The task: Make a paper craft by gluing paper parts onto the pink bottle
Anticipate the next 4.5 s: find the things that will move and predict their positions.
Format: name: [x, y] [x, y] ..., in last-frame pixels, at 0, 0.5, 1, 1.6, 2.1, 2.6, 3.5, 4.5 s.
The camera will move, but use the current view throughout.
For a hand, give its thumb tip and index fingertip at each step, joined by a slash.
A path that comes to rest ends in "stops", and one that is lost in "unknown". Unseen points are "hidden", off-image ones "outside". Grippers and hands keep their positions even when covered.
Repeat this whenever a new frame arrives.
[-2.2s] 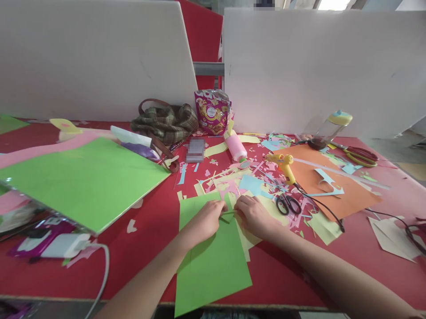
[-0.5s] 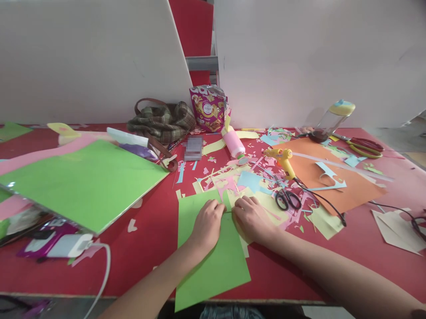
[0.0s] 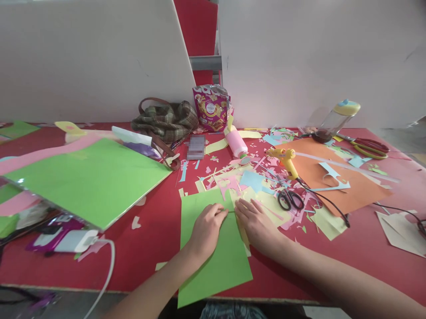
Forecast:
thin rolled green paper stick: [231, 212] [231, 213] [230, 213] [231, 200] [238, 179] [247, 176] stops
left hand: [220, 216]/[230, 214] [219, 220]/[230, 214] [216, 219]/[227, 212] [214, 220]/[217, 207] [213, 204]/[217, 200] [240, 175]/[246, 179] [241, 176]/[244, 181] [239, 182]/[245, 182]
right hand: [245, 224]/[233, 210] [241, 218]/[237, 218] [238, 215]/[239, 219] [250, 206]/[247, 209] [255, 181]/[251, 185] [257, 177]/[252, 179] [253, 177]/[250, 178] [259, 190]/[249, 180]

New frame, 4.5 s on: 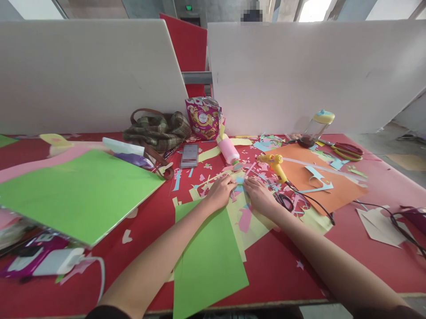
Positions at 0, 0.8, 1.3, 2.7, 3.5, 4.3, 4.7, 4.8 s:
thin rolled green paper stick: [240, 184] [241, 189] [240, 187] [240, 190] [241, 191] [242, 193] [243, 186] [243, 186]
left hand: [232, 188]/[239, 188] [234, 197]/[239, 191] [232, 196]/[239, 188] [233, 197]/[239, 189] [233, 197]/[239, 193] [230, 197]/[238, 190] [230, 195]/[237, 184] [231, 193]/[235, 184]
right hand: [252, 194]/[242, 185] [256, 203]/[245, 196] [255, 197]/[244, 192] [254, 199]/[243, 191] [253, 197]/[245, 195] [255, 194]/[250, 196] [260, 186]/[254, 188] [258, 186]/[253, 188]

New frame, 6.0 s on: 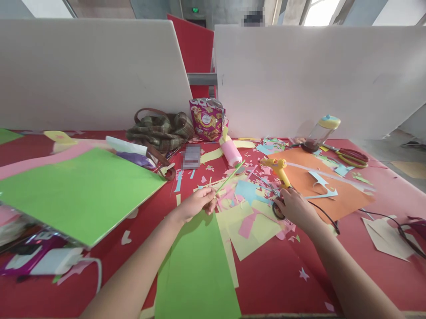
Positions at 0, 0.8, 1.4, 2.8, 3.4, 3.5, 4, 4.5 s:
thin rolled green paper stick: [229, 178] [226, 181] [224, 174] [233, 186] [232, 187] [232, 187] [211, 167] [216, 197]
black-handled scissors: [276, 206] [277, 202] [276, 189] [261, 195] [259, 196] [259, 196] [267, 191] [264, 204]
left hand: [218, 194]/[218, 199] [212, 188]/[209, 194] [209, 184]/[205, 192] [212, 191]/[206, 202] [210, 191]/[203, 202] [210, 191]/[204, 201] [214, 187]/[214, 192] [240, 213]/[234, 211]
right hand: [277, 198]/[280, 197] [280, 206]/[283, 208] [276, 200]/[280, 199] [263, 200]/[259, 209] [257, 201]/[261, 217] [256, 201]/[261, 218] [262, 197]/[263, 210] [245, 221]/[253, 215]

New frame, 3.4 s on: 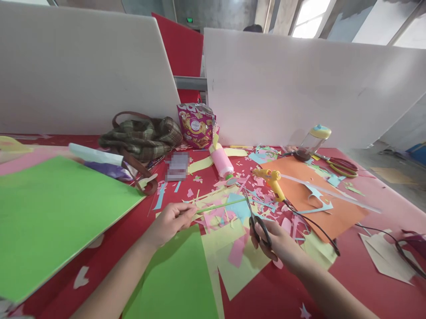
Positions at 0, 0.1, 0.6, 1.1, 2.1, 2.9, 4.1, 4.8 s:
thin rolled green paper stick: [222, 205] [222, 204] [198, 183] [203, 220] [220, 218] [220, 197] [222, 202] [228, 195]
black-handled scissors: [254, 219] [254, 219] [263, 213] [259, 230] [262, 218] [254, 220] [257, 219] [265, 213]
left hand: [196, 211]/[187, 225] [196, 211]/[188, 224] [201, 207]/[201, 213] [231, 241]/[224, 238] [195, 202]/[196, 203] [186, 198]/[184, 204] [192, 202]/[188, 207] [204, 210]/[201, 210]
right hand: [252, 223]/[256, 243] [250, 223]/[256, 243] [257, 219]/[258, 233] [237, 252]/[247, 241] [246, 232]/[256, 227] [252, 226]/[252, 240] [249, 226]/[257, 240] [256, 220]/[258, 228]

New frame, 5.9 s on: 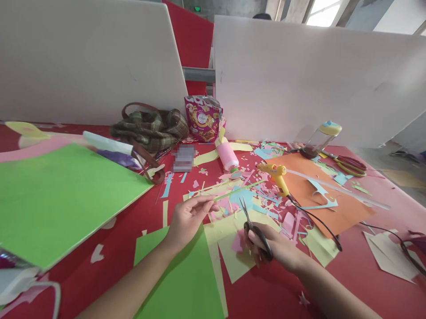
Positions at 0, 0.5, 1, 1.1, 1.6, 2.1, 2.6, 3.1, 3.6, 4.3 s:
thin rolled green paper stick: [236, 191] [255, 206] [239, 201] [237, 202] [221, 206] [234, 201] [235, 213] [235, 215] [235, 215] [218, 223]
black-handled scissors: [250, 225] [262, 225] [263, 219] [262, 219] [253, 226] [241, 238] [238, 239] [237, 240] [238, 242] [243, 235]
left hand: [214, 204]/[215, 199] [234, 223]/[235, 232] [234, 226]/[232, 229] [233, 224]/[234, 224] [225, 214]/[225, 218] [223, 215]/[223, 219] [225, 224]/[225, 231] [224, 225]/[224, 232] [224, 224]/[224, 233] [225, 222]/[225, 227]
right hand: [248, 231]/[252, 245] [245, 231]/[248, 226] [247, 231]/[248, 229] [246, 232]/[246, 230] [240, 239]/[239, 246] [240, 248]/[244, 264] [234, 252]/[242, 275] [231, 254]/[240, 276] [230, 254]/[243, 281] [234, 247]/[246, 267]

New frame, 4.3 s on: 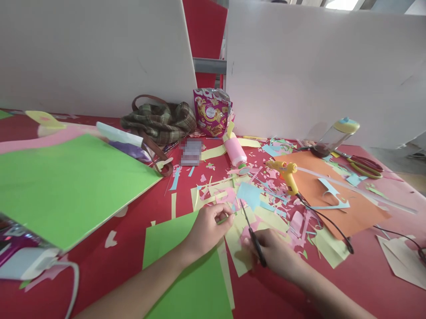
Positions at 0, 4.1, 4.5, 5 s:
black-handled scissors: [251, 230] [257, 216] stops

